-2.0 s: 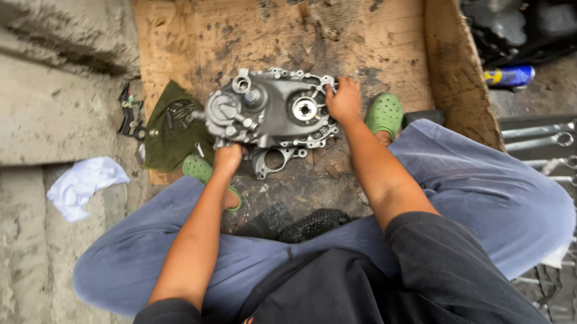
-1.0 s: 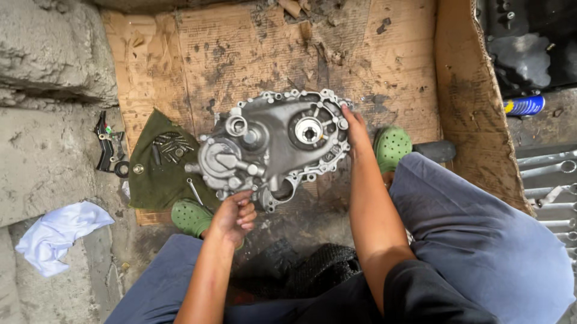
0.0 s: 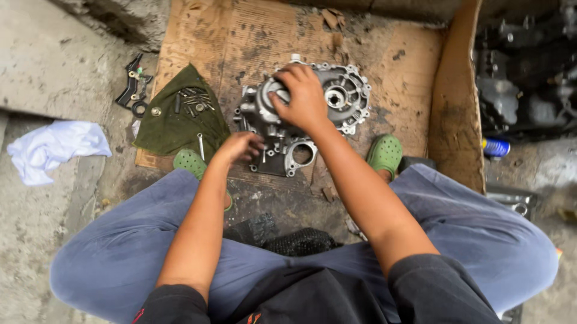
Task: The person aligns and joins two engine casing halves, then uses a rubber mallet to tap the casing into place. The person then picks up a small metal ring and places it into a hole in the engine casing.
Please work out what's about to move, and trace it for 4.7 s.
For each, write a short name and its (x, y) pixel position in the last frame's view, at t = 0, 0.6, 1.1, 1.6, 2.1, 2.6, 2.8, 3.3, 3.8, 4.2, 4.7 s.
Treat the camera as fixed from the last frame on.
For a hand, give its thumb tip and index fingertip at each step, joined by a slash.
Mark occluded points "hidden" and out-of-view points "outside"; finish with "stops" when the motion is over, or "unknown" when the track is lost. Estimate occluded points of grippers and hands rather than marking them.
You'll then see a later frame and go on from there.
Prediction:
silver engine casing half with domed top: (305, 101) (278, 109) (288, 112) (291, 115) (292, 116) (289, 115) (293, 116) (293, 117) (297, 112) (298, 110) (292, 100)
left hand: (256, 135)/(263, 140) (268, 138)/(283, 154) (265, 132)/(279, 156) (268, 149)/(285, 173) (266, 147)/(281, 175) (266, 148)/(280, 175) (269, 152)/(282, 177) (267, 151)/(278, 176) (265, 151)/(275, 175) (262, 142)/(273, 167) (259, 120)/(261, 150)
right hand: (272, 92)/(276, 74) (275, 83)/(284, 59) (303, 77)/(310, 66) (313, 94)/(310, 82) (310, 93)/(308, 82) (310, 93)/(308, 81) (311, 95)/(310, 83) (307, 91)/(307, 80) (302, 91)/(303, 80) (299, 85)/(299, 75) (291, 68)/(291, 59)

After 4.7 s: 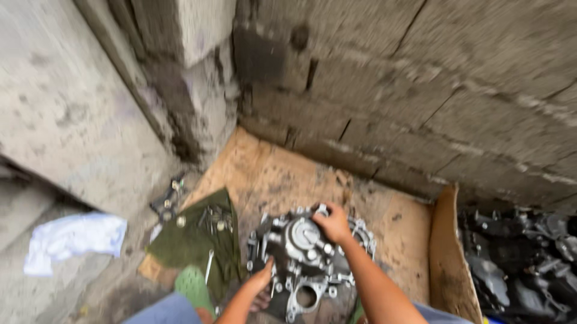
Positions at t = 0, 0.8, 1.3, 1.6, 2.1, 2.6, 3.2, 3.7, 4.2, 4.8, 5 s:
left hand: (275, 252)/(268, 281) (286, 207)/(272, 205) (279, 194)/(263, 195) (275, 205)/(258, 202) (251, 214)/(238, 204) (264, 209)/(251, 200) (262, 213)/(250, 203) (265, 219)/(250, 211) (255, 224)/(240, 216) (264, 227)/(249, 219) (263, 229)/(248, 221)
right hand: (313, 216)/(314, 209) (315, 214)/(318, 207) (366, 222)/(366, 201) (357, 227)/(357, 215) (335, 221)/(332, 212) (337, 223)/(334, 211) (335, 228)/(334, 215) (353, 247)/(354, 239) (354, 244)/(356, 229) (360, 249)/(364, 237) (358, 251)/(360, 237)

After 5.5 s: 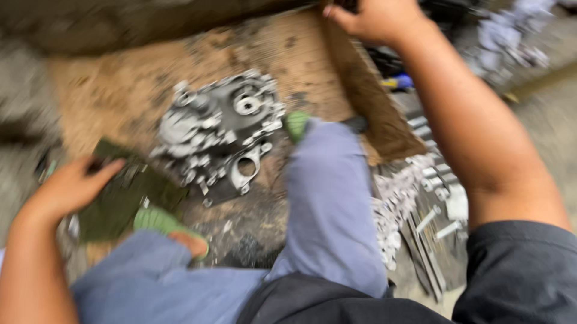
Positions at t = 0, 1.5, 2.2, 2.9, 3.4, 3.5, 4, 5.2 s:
black rubber mallet: (355, 124) outside (181, 105) (241, 69) (275, 119) (292, 116) (269, 125) (281, 97)
left hand: (118, 166)/(101, 166) (192, 166)/(179, 172) (187, 188)/(182, 189) (208, 181)/(211, 186) (209, 168)/(210, 173) stops
right hand: (352, 23)/(361, 10) outside (224, 127)/(233, 127) (278, 108)/(271, 120) (286, 143)/(274, 161) (305, 136)/(292, 156) (287, 144)/(273, 166) (291, 116)/(298, 127)

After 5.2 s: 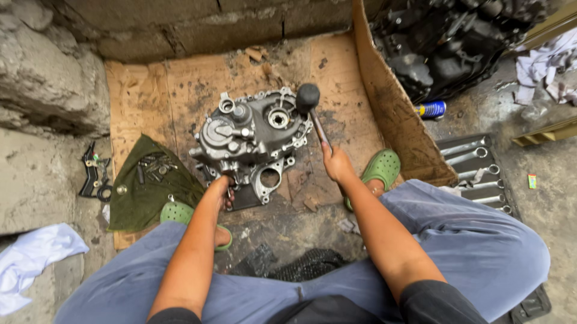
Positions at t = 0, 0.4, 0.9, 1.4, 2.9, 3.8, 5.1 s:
black rubber mallet: (314, 115) (313, 114) (315, 116) (312, 117) (296, 102) (296, 93) (294, 99)
left hand: (236, 178)/(236, 182) (218, 180)/(214, 184) (193, 122)/(197, 124) (188, 125)/(193, 135) (191, 124)/(197, 133) (192, 131)/(197, 138) (207, 114)/(195, 119)
right hand: (321, 133)/(326, 144) (321, 136)/(328, 147) (323, 140)/(329, 153) (329, 141)/(330, 159) (313, 131)/(316, 147) (307, 113)/(311, 131) (302, 115)/(306, 136)

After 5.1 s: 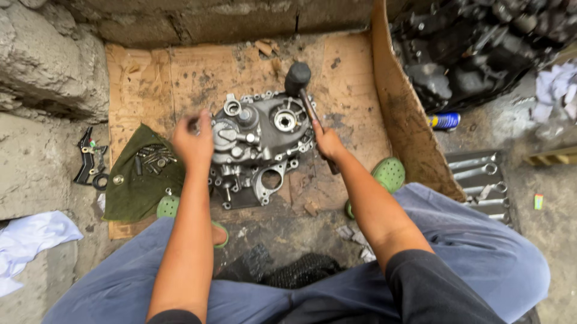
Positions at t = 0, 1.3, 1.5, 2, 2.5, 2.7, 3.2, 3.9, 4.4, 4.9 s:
silver engine casing half with domed top: (256, 131) (262, 128) (262, 127) (263, 126) (258, 127) (259, 127) (258, 127) (257, 126) (242, 133) (243, 137)
black rubber mallet: (305, 99) (302, 102) (300, 101) (331, 101) (327, 111) stops
left hand: (212, 110)/(200, 114) (267, 141)/(249, 102) (267, 140)/(247, 103) (267, 139)/(247, 103) (269, 138)/(247, 103) (270, 136)/(248, 102) (274, 132)/(248, 102) (273, 128)/(250, 96) (205, 133)/(185, 122) (209, 130)/(201, 127)
right hand: (311, 116)/(313, 138) (311, 124)/(312, 138) (312, 127)/(313, 139) (332, 126)/(335, 137) (305, 116)/(315, 107) (288, 115)/(300, 106) (275, 126)/(279, 124) (275, 124)/(278, 124) (231, 104)/(240, 84) (240, 107)/(250, 86)

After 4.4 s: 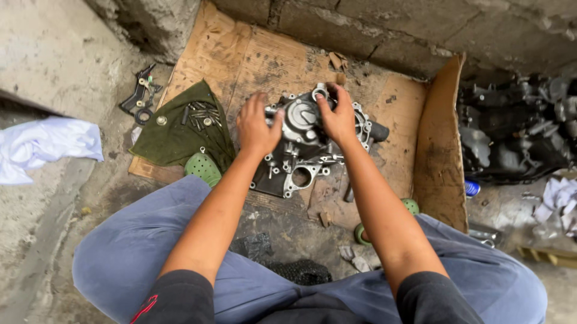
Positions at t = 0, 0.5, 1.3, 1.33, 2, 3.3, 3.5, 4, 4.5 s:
silver engine casing half with domed top: (312, 126) (305, 130) (305, 134) (305, 133) (304, 135) (303, 132) (305, 133) (303, 132) (306, 127)
left hand: (282, 113)/(266, 95) (281, 111)/(269, 106) (282, 127)/(283, 120) (282, 128)/(283, 120) (279, 130)/(280, 122) (278, 129)/(280, 121) (278, 128)/(279, 121) (277, 128)/(278, 120) (267, 119)/(261, 114)
right hand: (318, 97)/(330, 83) (319, 103)/(333, 89) (323, 113)/(336, 98) (323, 113)/(336, 99) (324, 114)/(335, 99) (320, 115)/(332, 98) (320, 114)/(331, 99) (318, 113)/(330, 97) (314, 105)/(327, 92)

